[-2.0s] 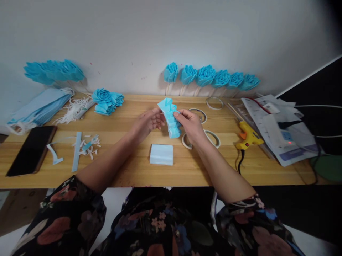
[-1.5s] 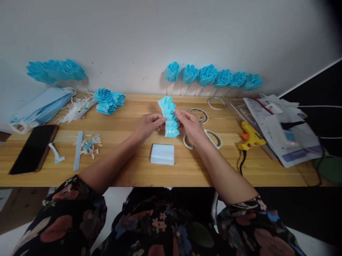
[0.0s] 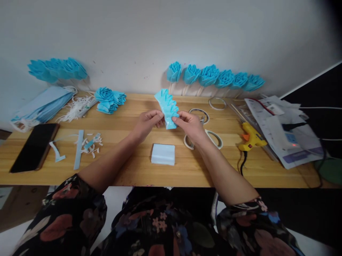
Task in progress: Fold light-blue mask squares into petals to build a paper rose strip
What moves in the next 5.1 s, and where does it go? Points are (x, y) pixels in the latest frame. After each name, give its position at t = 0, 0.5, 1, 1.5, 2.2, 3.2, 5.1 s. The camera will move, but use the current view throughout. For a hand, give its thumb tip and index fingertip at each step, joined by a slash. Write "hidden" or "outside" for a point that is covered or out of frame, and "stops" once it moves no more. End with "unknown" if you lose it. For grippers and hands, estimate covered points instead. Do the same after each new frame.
blue petal strip: (168, 109) (166, 107) (168, 106) (162, 103) (162, 104) (167, 111) (160, 112)
left hand: (166, 114)/(164, 122) (170, 120)/(166, 117) (168, 119)/(164, 114) (164, 113)/(160, 111) (164, 118)/(163, 111) (166, 118)/(167, 114) unknown
right hand: (171, 118)/(172, 120) (170, 118)/(169, 118) (174, 115)/(170, 109) (168, 122)/(167, 111) (168, 122)/(167, 114) (169, 118)/(170, 121) (207, 100)/(203, 99)

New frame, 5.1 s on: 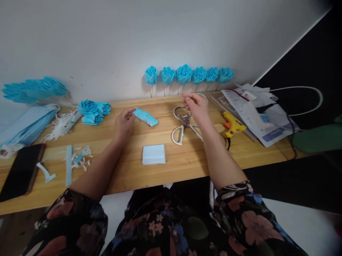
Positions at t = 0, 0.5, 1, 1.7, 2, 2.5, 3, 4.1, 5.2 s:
light-blue mask square: (154, 154) (154, 154) (154, 154) (154, 154) (154, 154) (153, 153) (155, 146) (143, 127) (140, 124)
right hand: (185, 97)/(182, 97) (177, 104)/(172, 102) (174, 106)/(168, 105) (156, 124)/(153, 125) (154, 152)/(153, 152) (158, 157)/(157, 160) (161, 146)/(162, 149) (150, 132)/(147, 131) (148, 128)/(146, 128)

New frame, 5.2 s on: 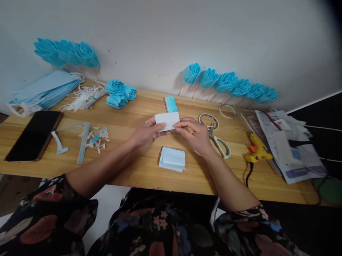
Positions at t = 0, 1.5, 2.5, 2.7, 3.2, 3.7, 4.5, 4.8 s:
left hand: (169, 124)/(169, 119) (171, 130)/(173, 118) (171, 125)/(167, 132) (173, 127)/(167, 134) (173, 126)/(168, 133) (170, 123)/(166, 128) (173, 126)/(168, 133) (173, 127)/(168, 134)
right hand: (176, 129)/(174, 128) (174, 131)/(171, 122) (173, 129)/(170, 122) (171, 131)/(168, 124) (171, 131)/(170, 121) (177, 131)/(170, 123) (173, 128)/(175, 128) (174, 127)/(176, 123)

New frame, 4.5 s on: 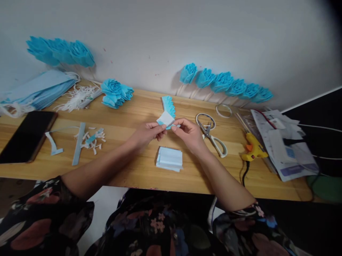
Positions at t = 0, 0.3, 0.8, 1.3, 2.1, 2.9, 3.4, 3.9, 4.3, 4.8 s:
light-blue mask square: (166, 120) (166, 120) (169, 121) (169, 122) (172, 129) (172, 135) (169, 134) (169, 133) stops
left hand: (169, 126)/(165, 133) (169, 127)/(165, 134) (170, 129)/(165, 134) (167, 126)/(162, 133) (170, 130)/(166, 136) (169, 133)/(165, 140) (170, 130)/(166, 136) (171, 128)/(166, 135) (167, 125)/(163, 134) (168, 126)/(165, 133)
right hand: (170, 127)/(172, 128) (171, 126)/(173, 122) (171, 126)/(170, 115) (169, 129)/(166, 123) (171, 127)/(169, 124) (169, 130)/(170, 129) (174, 128)/(168, 128) (174, 128)/(167, 127) (174, 129)/(168, 123) (169, 129)/(171, 134)

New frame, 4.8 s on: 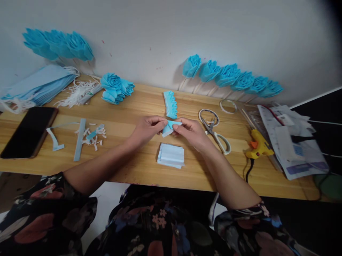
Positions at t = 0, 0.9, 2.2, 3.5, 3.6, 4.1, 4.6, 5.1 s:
light-blue mask square: (170, 128) (176, 123) (173, 124) (172, 119) (171, 117) (170, 114) (170, 117) (171, 119)
right hand: (171, 125)/(172, 130) (176, 121)/(179, 130) (172, 124)/(179, 131) (179, 119)/(178, 117) (177, 122)/(177, 117) (173, 125)/(173, 126) (174, 123)/(175, 124) (174, 123)/(175, 119)

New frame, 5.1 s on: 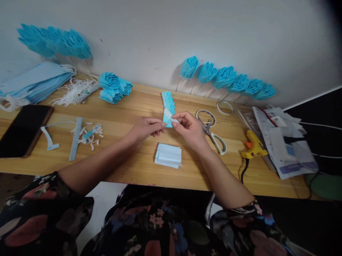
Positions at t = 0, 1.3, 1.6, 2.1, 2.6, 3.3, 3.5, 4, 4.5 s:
right hand: (171, 123)/(172, 119) (172, 123)/(172, 110) (173, 122)/(172, 110) (171, 123)/(172, 107) (172, 123)/(172, 107) (170, 124)/(170, 107) (178, 120)/(175, 106) (170, 126)/(169, 126) (171, 123)/(172, 123)

